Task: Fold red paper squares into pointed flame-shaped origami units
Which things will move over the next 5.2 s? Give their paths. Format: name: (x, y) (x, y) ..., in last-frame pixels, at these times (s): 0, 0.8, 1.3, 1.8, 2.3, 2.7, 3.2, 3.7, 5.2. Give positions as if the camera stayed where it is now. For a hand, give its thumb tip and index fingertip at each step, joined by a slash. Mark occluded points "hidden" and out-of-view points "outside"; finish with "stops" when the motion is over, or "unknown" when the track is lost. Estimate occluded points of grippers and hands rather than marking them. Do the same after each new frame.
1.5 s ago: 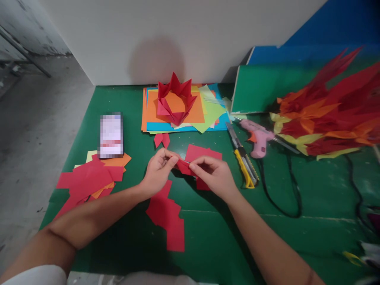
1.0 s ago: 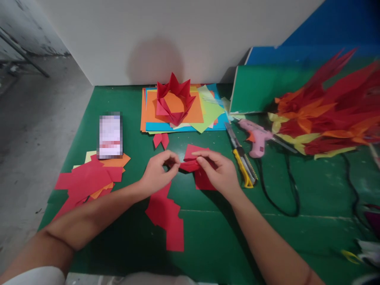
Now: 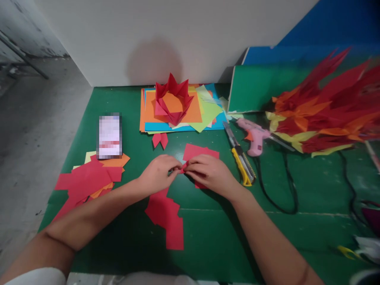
left hand: (179, 169)/(182, 171) (181, 169)/(177, 173) (181, 168)/(173, 171) (180, 168)/(178, 168) (183, 171)/(184, 172) (183, 172)/(186, 173) (174, 168)/(184, 175) (183, 171)/(182, 171) (180, 153)/(178, 167)
right hand: (187, 171)/(185, 172) (186, 167)/(187, 170) (186, 166)/(187, 170) (186, 166)/(187, 169) (192, 164)/(190, 164) (194, 164)/(191, 164) (195, 164)/(186, 164) (186, 168)/(182, 166) (198, 162)/(188, 164)

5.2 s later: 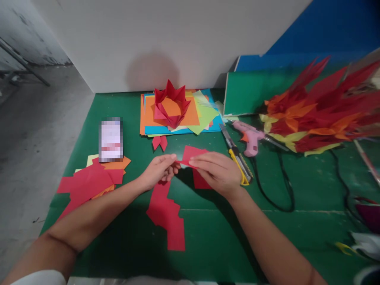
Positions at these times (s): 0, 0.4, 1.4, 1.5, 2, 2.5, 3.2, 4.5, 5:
small folded red paper unit: (185, 163) (174, 141) (165, 142) stops
red paper square: (197, 154) (197, 154) (197, 154) (197, 154) (199, 160) (195, 160) (188, 167) (191, 163) (189, 166)
left hand: (179, 154)/(178, 168) (189, 173)/(180, 189) (190, 182)/(184, 190) (190, 182)/(184, 190) (185, 177)/(193, 168) (184, 172)/(189, 167) (180, 168)/(186, 159) (186, 169)/(185, 168) (187, 169)/(184, 169)
right hand: (197, 163)/(187, 165) (176, 145)/(173, 146) (165, 153)/(166, 141) (166, 151)/(165, 140) (198, 164)/(194, 147) (193, 166)/(188, 154) (191, 173)/(184, 163) (191, 166)/(191, 168) (191, 166)/(198, 168)

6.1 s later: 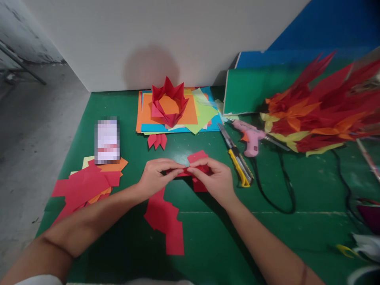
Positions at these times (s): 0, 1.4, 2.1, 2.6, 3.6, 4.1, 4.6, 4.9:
right hand: (187, 167)/(190, 167) (189, 163)/(193, 154) (189, 166)/(198, 146) (189, 164)/(199, 147) (196, 170)/(186, 171) (189, 182)/(180, 185) (197, 167)/(187, 168) (200, 160)/(190, 155)

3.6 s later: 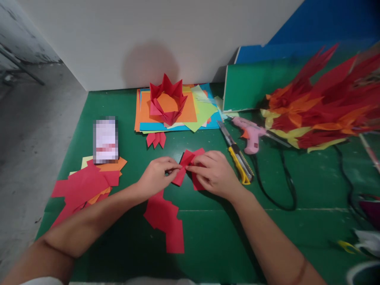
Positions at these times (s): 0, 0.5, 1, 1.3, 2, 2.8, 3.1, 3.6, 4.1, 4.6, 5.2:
red paper square: (183, 168) (184, 168) (183, 168) (182, 168) (184, 163) (185, 166) (188, 160) (189, 157) (187, 160) (187, 161) (185, 158)
left hand: (178, 168)/(184, 169) (177, 169)/(184, 170) (178, 169)/(184, 170) (177, 168)/(184, 170) (183, 170)/(182, 158) (178, 167)/(178, 168) (176, 164)/(175, 165) (176, 164)/(176, 157) (177, 163)/(180, 157) (176, 164)/(181, 163) (174, 164)/(181, 161)
right hand: (196, 168)/(186, 169) (189, 180)/(180, 183) (197, 166)/(187, 167) (200, 158)/(189, 154) (194, 161)/(188, 149) (192, 164)/(195, 153) (201, 158)/(203, 146) (196, 164)/(185, 162) (198, 164)/(189, 165) (182, 176)/(181, 174) (181, 168)/(183, 171)

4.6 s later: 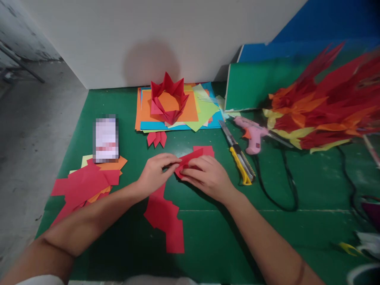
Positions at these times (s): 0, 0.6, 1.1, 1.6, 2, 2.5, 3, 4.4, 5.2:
left hand: (176, 163)/(182, 163) (175, 164)/(182, 161) (176, 165)/(183, 160) (176, 166)/(183, 160) (174, 166)/(182, 166) (172, 167)/(180, 169) (170, 167)/(178, 169) (177, 171)/(177, 171) (177, 174)/(177, 169)
right hand: (183, 176)/(182, 173) (182, 167)/(184, 171) (183, 166)/(186, 169) (183, 165)/(186, 168) (183, 164)/(185, 168) (194, 169)/(181, 170) (191, 170)/(179, 170) (191, 170)/(180, 168) (194, 160)/(183, 154)

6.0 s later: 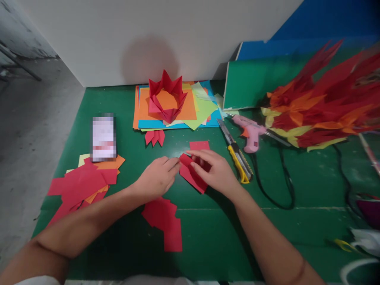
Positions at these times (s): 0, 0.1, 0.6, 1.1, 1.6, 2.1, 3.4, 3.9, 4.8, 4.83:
right hand: (194, 161)/(185, 153) (193, 161)/(183, 154) (190, 159)/(182, 157) (190, 161)/(183, 161) (190, 162)/(183, 162) (191, 163)/(183, 163) (187, 162)/(187, 161) (187, 161)/(186, 163) (189, 166)/(185, 166) (188, 166)/(185, 166)

